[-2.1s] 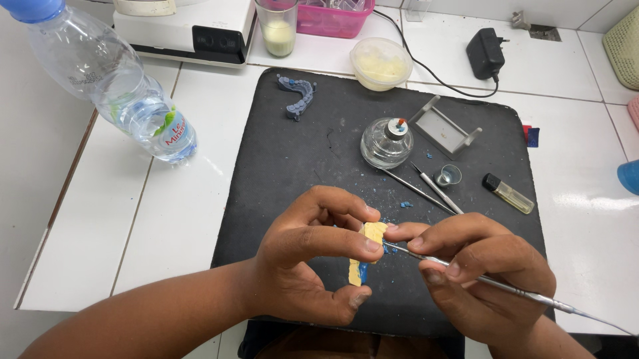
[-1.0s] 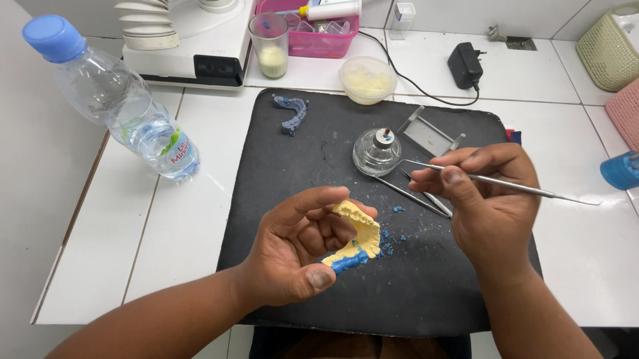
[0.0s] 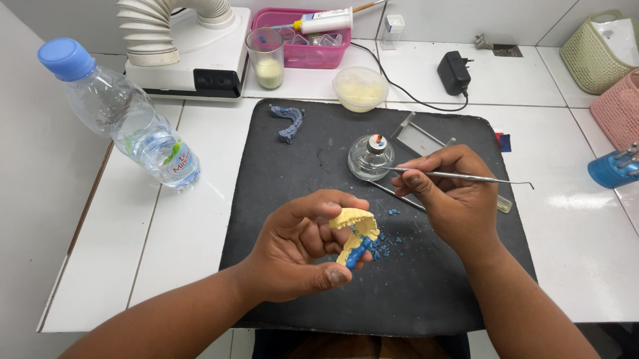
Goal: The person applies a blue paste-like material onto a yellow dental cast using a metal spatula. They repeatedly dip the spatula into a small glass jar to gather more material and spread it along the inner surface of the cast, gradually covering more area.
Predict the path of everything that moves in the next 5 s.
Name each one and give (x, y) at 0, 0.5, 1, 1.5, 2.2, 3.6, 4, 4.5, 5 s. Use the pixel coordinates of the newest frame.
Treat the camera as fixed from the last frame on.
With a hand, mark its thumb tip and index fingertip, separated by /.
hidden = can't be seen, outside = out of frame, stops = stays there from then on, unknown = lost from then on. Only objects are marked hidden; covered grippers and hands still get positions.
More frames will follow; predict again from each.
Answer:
yellow dental cast with blue wax: (357, 234) (349, 213) (345, 208) (352, 213) (358, 218) (338, 186) (339, 188) stops
double-ended metal spatula: (454, 177) (450, 155) (442, 155) (443, 153) (442, 152) (437, 171) (436, 171) (447, 146) (440, 147)
left hand: (342, 276)/(338, 214) (356, 252)/(338, 210) (355, 246)/(334, 202) (354, 256)/(328, 205) (353, 259)/(326, 209) (342, 222)/(313, 178) (343, 224)/(315, 181) (344, 226)/(319, 184) (345, 225)/(322, 182)
right hand: (411, 173)/(422, 167) (414, 146)/(425, 142) (403, 144)/(413, 142) (405, 143)/(414, 141) (405, 143)/(414, 141) (408, 195)/(415, 193) (406, 196)/(415, 192) (408, 141)/(420, 140) (407, 138)/(415, 135)

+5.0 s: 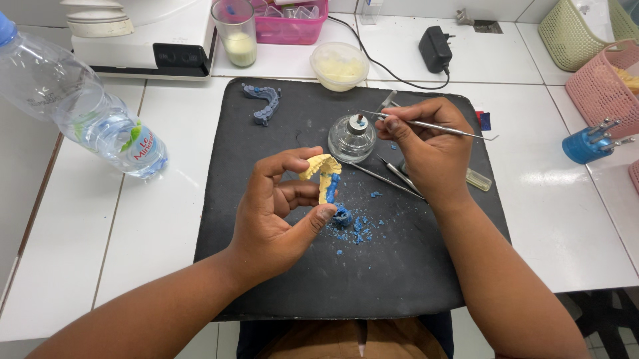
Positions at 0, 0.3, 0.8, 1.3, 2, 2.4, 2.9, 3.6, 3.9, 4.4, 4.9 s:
yellow dental cast with blue wax: (326, 175) (328, 178) (330, 196) (329, 201) (330, 203) (330, 204) (332, 205) (336, 191) (339, 195) (330, 179) (337, 186)
double-ended metal spatula: (429, 126) (441, 183) (451, 218) (448, 233) (452, 240) (452, 242) (458, 239) (470, 172) (458, 160) (431, 156) (424, 158)
left hand: (330, 210)/(304, 165) (325, 217)/(306, 170) (330, 235)/(321, 192) (331, 238)/(328, 195) (332, 239)/(330, 196) (332, 239)/(331, 198) (331, 241)/(329, 199) (318, 226)/(313, 161) (331, 238)/(315, 179) (331, 219)/(303, 168) (335, 228)/(312, 175)
right hand: (394, 116)/(403, 113) (409, 182)/(420, 174) (395, 207)/(402, 208) (383, 220)/(391, 217) (381, 223)/(392, 220) (382, 221)/(394, 221) (392, 219)/(398, 220) (422, 164)/(432, 159) (407, 157)/(410, 154) (396, 178)/(407, 177) (390, 181)/(400, 179)

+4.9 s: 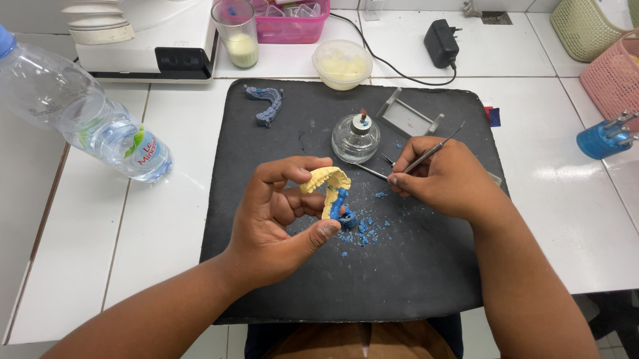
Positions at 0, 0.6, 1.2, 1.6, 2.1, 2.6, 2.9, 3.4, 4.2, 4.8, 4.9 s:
double-ended metal spatula: (425, 156) (427, 157) (421, 156) (421, 156) (421, 156) (427, 153) (450, 131) (434, 115) (439, 116) (435, 121) (436, 122)
left hand: (333, 229)/(308, 176) (333, 232)/(311, 184) (333, 234)/(313, 185) (333, 236)/(313, 186) (334, 238)/(314, 187) (335, 235)/(313, 185) (331, 221)/(306, 169) (332, 219)/(311, 166) (331, 212)/(313, 159) (333, 214)/(318, 162) (333, 214)/(318, 162)
right hand: (391, 180)/(401, 178) (395, 184)/(404, 184) (388, 177)/(397, 177) (389, 180)/(396, 178) (388, 180)/(396, 180) (393, 177)/(402, 179) (406, 138)/(414, 137) (396, 106)/(404, 109) (396, 106)/(406, 109) (392, 115)/(401, 116) (394, 116)/(402, 118)

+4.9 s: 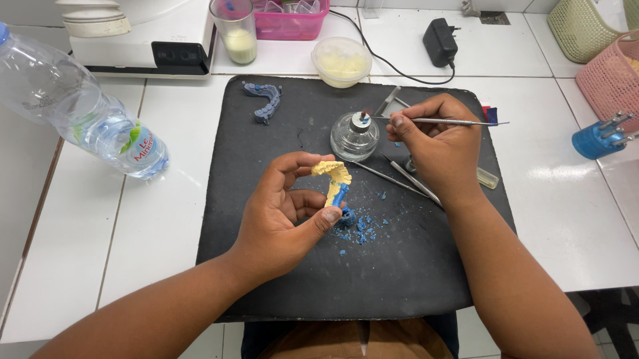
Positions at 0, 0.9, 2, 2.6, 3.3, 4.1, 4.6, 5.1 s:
double-ended metal spatula: (438, 121) (430, 138) (425, 142) (409, 159) (428, 142) (407, 170) (431, 155) (427, 127)
left hand: (337, 211)/(322, 159) (329, 205)/(310, 153) (328, 204)/(307, 151) (328, 205)/(306, 152) (329, 206)/(309, 154) (331, 209)/(315, 157) (329, 206)/(311, 154) (328, 206)/(308, 153)
right hand: (397, 114)/(404, 117) (383, 140)/(393, 139) (392, 156)/(401, 154) (373, 184)/(383, 179) (384, 139)/(394, 139) (368, 153)/(379, 153) (383, 161)/(396, 160) (388, 116)/(400, 116)

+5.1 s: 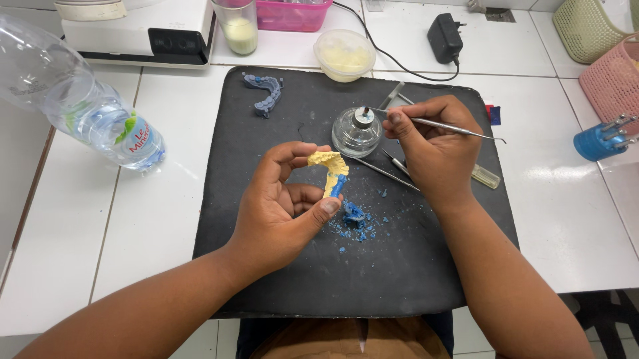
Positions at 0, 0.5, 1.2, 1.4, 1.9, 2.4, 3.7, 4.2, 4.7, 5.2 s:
yellow dental cast with blue wax: (333, 172) (338, 173) (340, 175) (338, 185) (335, 188) (336, 190) (336, 191) (337, 191) (333, 194) (326, 195)
double-ended metal spatula: (435, 124) (440, 124) (453, 170) (452, 182) (449, 185) (451, 187) (451, 195) (454, 190) (463, 205) (445, 215)
left hand: (333, 203)/(313, 148) (337, 206)/(318, 150) (335, 215)/(318, 152) (336, 229)/(319, 168) (338, 232)/(319, 174) (339, 234)/(320, 178) (339, 235)/(320, 177) (339, 235)/(320, 177) (341, 238)/(326, 185) (342, 240)/(316, 187)
right hand: (396, 112)/(408, 112) (403, 111)/(414, 112) (418, 164)/(426, 161) (414, 180)/(423, 176) (405, 182)/(416, 181) (404, 183)/(413, 183) (400, 191)/(413, 190) (406, 186)/(417, 186) (401, 194)/(419, 187) (384, 205)/(402, 193)

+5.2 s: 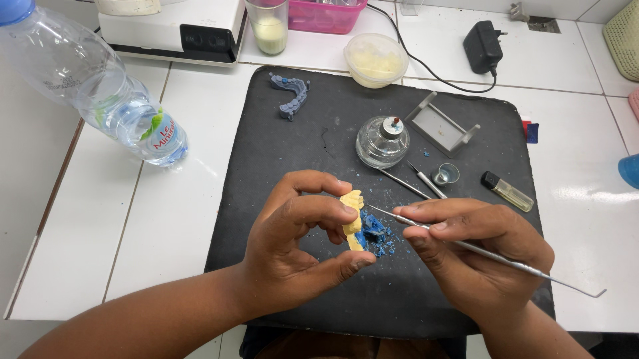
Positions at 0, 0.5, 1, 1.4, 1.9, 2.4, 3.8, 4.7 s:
yellow dental cast with blue wax: (353, 218) (354, 218) (354, 218) (356, 216) (360, 214) (361, 203) (366, 204) (367, 201)
double-ended metal spatula: (484, 252) (477, 256) (487, 263) (498, 260) (505, 249) (490, 156) (488, 158) (451, 171)
left hand: (367, 267)/(344, 211) (366, 268)/(345, 209) (363, 266)/(342, 208) (364, 266)/(335, 204) (363, 263)/(332, 200) (360, 244)/(335, 184) (364, 243)/(342, 184) (365, 241)/(344, 180)
right hand: (415, 233)/(436, 223) (409, 236)/(429, 226) (415, 242)/(438, 234) (426, 238)/(447, 231) (442, 225)/(465, 224) (444, 137)/(457, 136) (439, 143)/(450, 142) (412, 184)/(427, 182)

